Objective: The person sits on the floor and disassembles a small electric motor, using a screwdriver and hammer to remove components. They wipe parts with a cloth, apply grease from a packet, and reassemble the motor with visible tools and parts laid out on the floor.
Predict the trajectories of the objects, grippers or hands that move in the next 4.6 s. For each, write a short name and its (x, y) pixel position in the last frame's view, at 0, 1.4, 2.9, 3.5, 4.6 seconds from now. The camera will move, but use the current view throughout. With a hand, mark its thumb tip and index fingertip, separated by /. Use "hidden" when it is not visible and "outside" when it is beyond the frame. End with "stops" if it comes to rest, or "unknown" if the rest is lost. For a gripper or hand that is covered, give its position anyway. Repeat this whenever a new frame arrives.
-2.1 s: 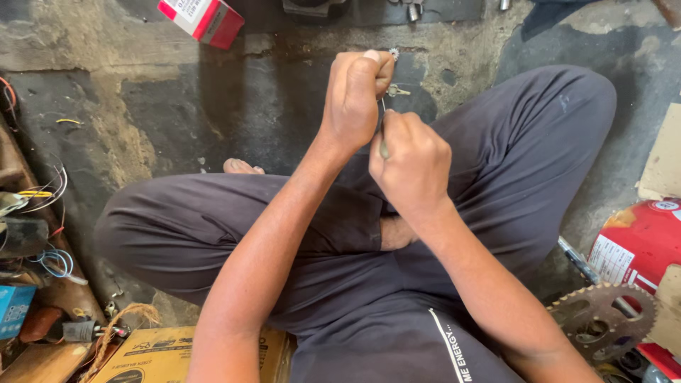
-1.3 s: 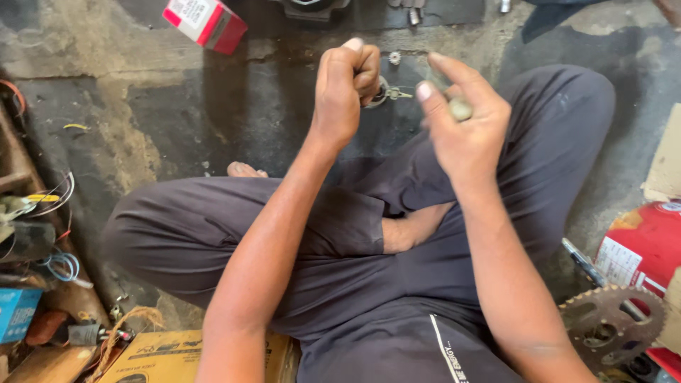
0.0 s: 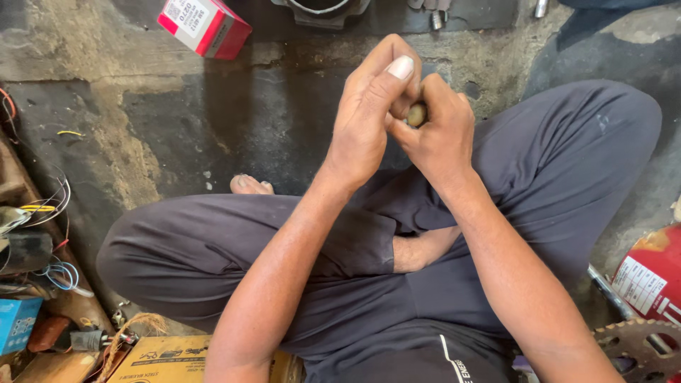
screwdriver with pale green handle: (416, 115) hidden (468, 153) (441, 129) (385, 164)
left hand: (403, 62)/(404, 98) (458, 79)/(431, 106) (439, 67)/(411, 99) (439, 71)/(412, 104) (431, 65)/(408, 97)
right hand: (379, 113)/(422, 108) (400, 98)/(414, 98) (444, 139)/(450, 129) (420, 129)/(433, 120) (387, 146)/(393, 136)

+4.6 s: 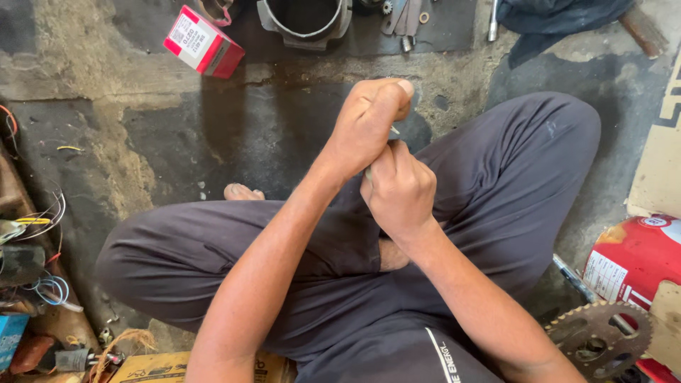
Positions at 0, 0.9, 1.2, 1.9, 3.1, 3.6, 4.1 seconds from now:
screwdriver with pale green handle: (369, 173) (458, 131) (396, 122) (389, 125) (445, 141) (424, 144) (398, 135)
left hand: (403, 86)/(386, 114) (347, 60)/(343, 109) (342, 69)/(340, 110) (378, 86)/(368, 120) (395, 71)/(376, 101) (405, 77)/(386, 102) (424, 66)/(401, 99)
right hand: (370, 158)/(375, 148) (427, 123)/(439, 102) (376, 138)/(365, 100) (361, 123)/(386, 112) (423, 127)/(431, 112) (403, 137)/(412, 130) (387, 143)/(408, 135)

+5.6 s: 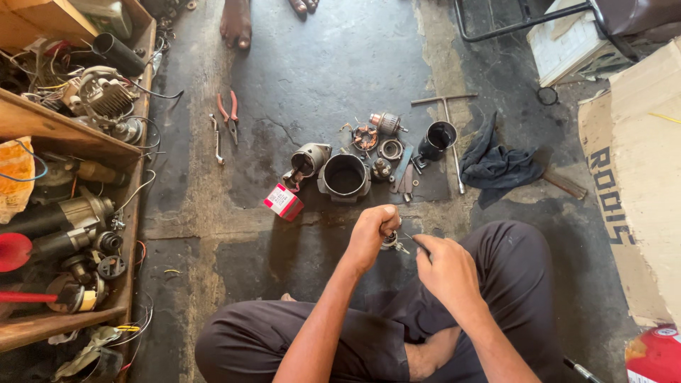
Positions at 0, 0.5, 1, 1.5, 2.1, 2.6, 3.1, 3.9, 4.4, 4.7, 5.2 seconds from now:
screwdriver with pale green handle: (419, 245) (416, 245) (416, 245) (410, 242) (403, 235) (400, 236) (397, 236) hidden hidden (396, 240) hidden
screwdriver with yellow handle: hidden hidden hidden hidden hidden hidden hidden hidden (382, 226) (378, 222) (372, 213)
left hand: (391, 211)/(382, 229) (398, 208)/(393, 229) (404, 206)/(408, 223) (400, 216)/(393, 231) (399, 206)/(390, 224) (391, 202)/(385, 222) (396, 203)/(390, 227) (382, 202)/(384, 225) (396, 240)/(387, 219) (393, 242)/(396, 222) (388, 228)/(388, 208)
right hand: (420, 250)/(416, 238) (415, 248)/(413, 239) (414, 249)/(412, 238) (409, 245)/(411, 244) (406, 237)/(410, 237) (405, 240)/(406, 236) (403, 243)/(406, 240) (405, 234)/(404, 232) (403, 225)/(401, 227) (396, 245)/(403, 242) (405, 237)/(402, 235)

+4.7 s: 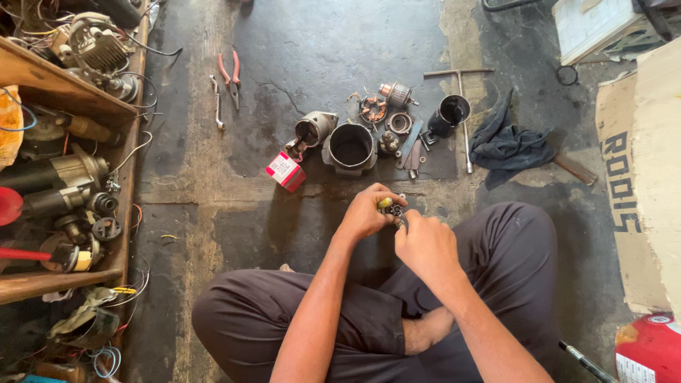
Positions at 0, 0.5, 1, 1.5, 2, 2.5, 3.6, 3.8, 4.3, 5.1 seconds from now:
screwdriver with pale green handle: (403, 221) hidden hidden hidden hidden hidden (403, 205) hidden hidden hidden
screwdriver with yellow handle: (384, 202) (379, 192) hidden hidden hidden hidden (352, 192) (381, 197) (388, 198) (381, 206)
small round metal motor part: (395, 212) (395, 212) (395, 212) (395, 212) (395, 212) (395, 212) (395, 212) (393, 209) (389, 206) (383, 202)
left hand: (398, 224)/(403, 203) (395, 208)/(397, 188) (380, 180)/(379, 202) (403, 181)/(399, 204) (415, 189)/(403, 210) (404, 203)/(397, 212) (375, 183)/(373, 192) (396, 206)/(386, 186) (397, 212)/(396, 194) (397, 208)/(380, 187)
right hand: (403, 226)/(410, 223) (412, 218)/(409, 217) (413, 217)/(409, 214) (413, 217)/(408, 214) (413, 221)/(409, 217) (417, 219)/(413, 213) (417, 211)/(406, 203) (413, 201)/(402, 198) (397, 200)/(411, 209) (404, 196)/(395, 200)

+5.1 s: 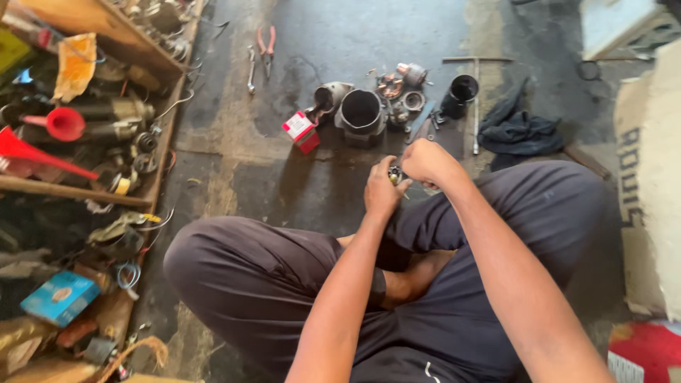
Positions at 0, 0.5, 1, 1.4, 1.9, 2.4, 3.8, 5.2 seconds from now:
screwdriver with pale green handle: hidden hidden hidden hidden (389, 187) (364, 192) (360, 203) (365, 205)
screwdriver with yellow handle: (394, 178) (359, 187) (355, 188) (353, 183) (319, 149) (262, 157) (320, 185) hidden
small round metal motor part: (395, 173) (366, 185) (365, 183) (362, 176) (362, 183) (350, 186) (332, 187) (342, 200)
large cylindrical motor housing: (361, 113) (361, 113) (363, 112) (361, 99) (353, 99) stops
small red and white box: (301, 131) (301, 131) (301, 131) (301, 131) (297, 136) (263, 146) (237, 163) (237, 163)
left hand: (408, 180)/(394, 160) (374, 191)/(365, 174) (362, 191)/(362, 168) (362, 186)/(359, 164) (327, 147)/(313, 134) (281, 153)/(255, 145) (332, 192)/(330, 175) (327, 171)/(328, 177)
right hand: (413, 165)/(405, 170) (414, 164)/(409, 158) (362, 139)/(391, 93) (371, 122)/(391, 88) (372, 197)/(380, 165) (347, 196)/(355, 176) (345, 207)/(345, 185) (352, 208)/(352, 192)

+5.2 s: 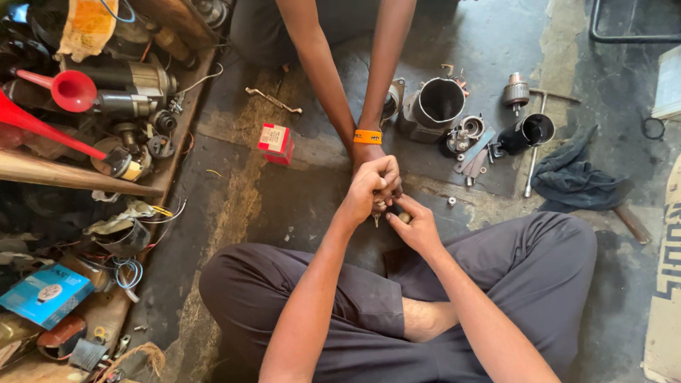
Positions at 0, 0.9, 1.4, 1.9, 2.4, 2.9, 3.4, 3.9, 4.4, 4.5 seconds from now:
screwdriver with pale green handle: (403, 216) (423, 218) (416, 213) (404, 213) (401, 212) (398, 216) (398, 214) (395, 228) stops
left hand: (383, 180)/(383, 185) (400, 179)/(398, 184) (387, 162)/(395, 158) (390, 168)/(396, 173) (391, 195)/(382, 175) (388, 193)/(392, 190) (376, 192)/(383, 198) (375, 188)/(381, 190) (376, 181)/(367, 168) (376, 181)/(369, 168)
right hand: (389, 216)/(392, 198) (407, 213)/(413, 199) (402, 208)/(409, 205) (394, 211)/(402, 208) (393, 210)/(407, 213) (388, 211)/(397, 207) (386, 208)/(399, 211) (387, 217)/(395, 221) (393, 215)/(397, 220) (394, 215)/(398, 218)

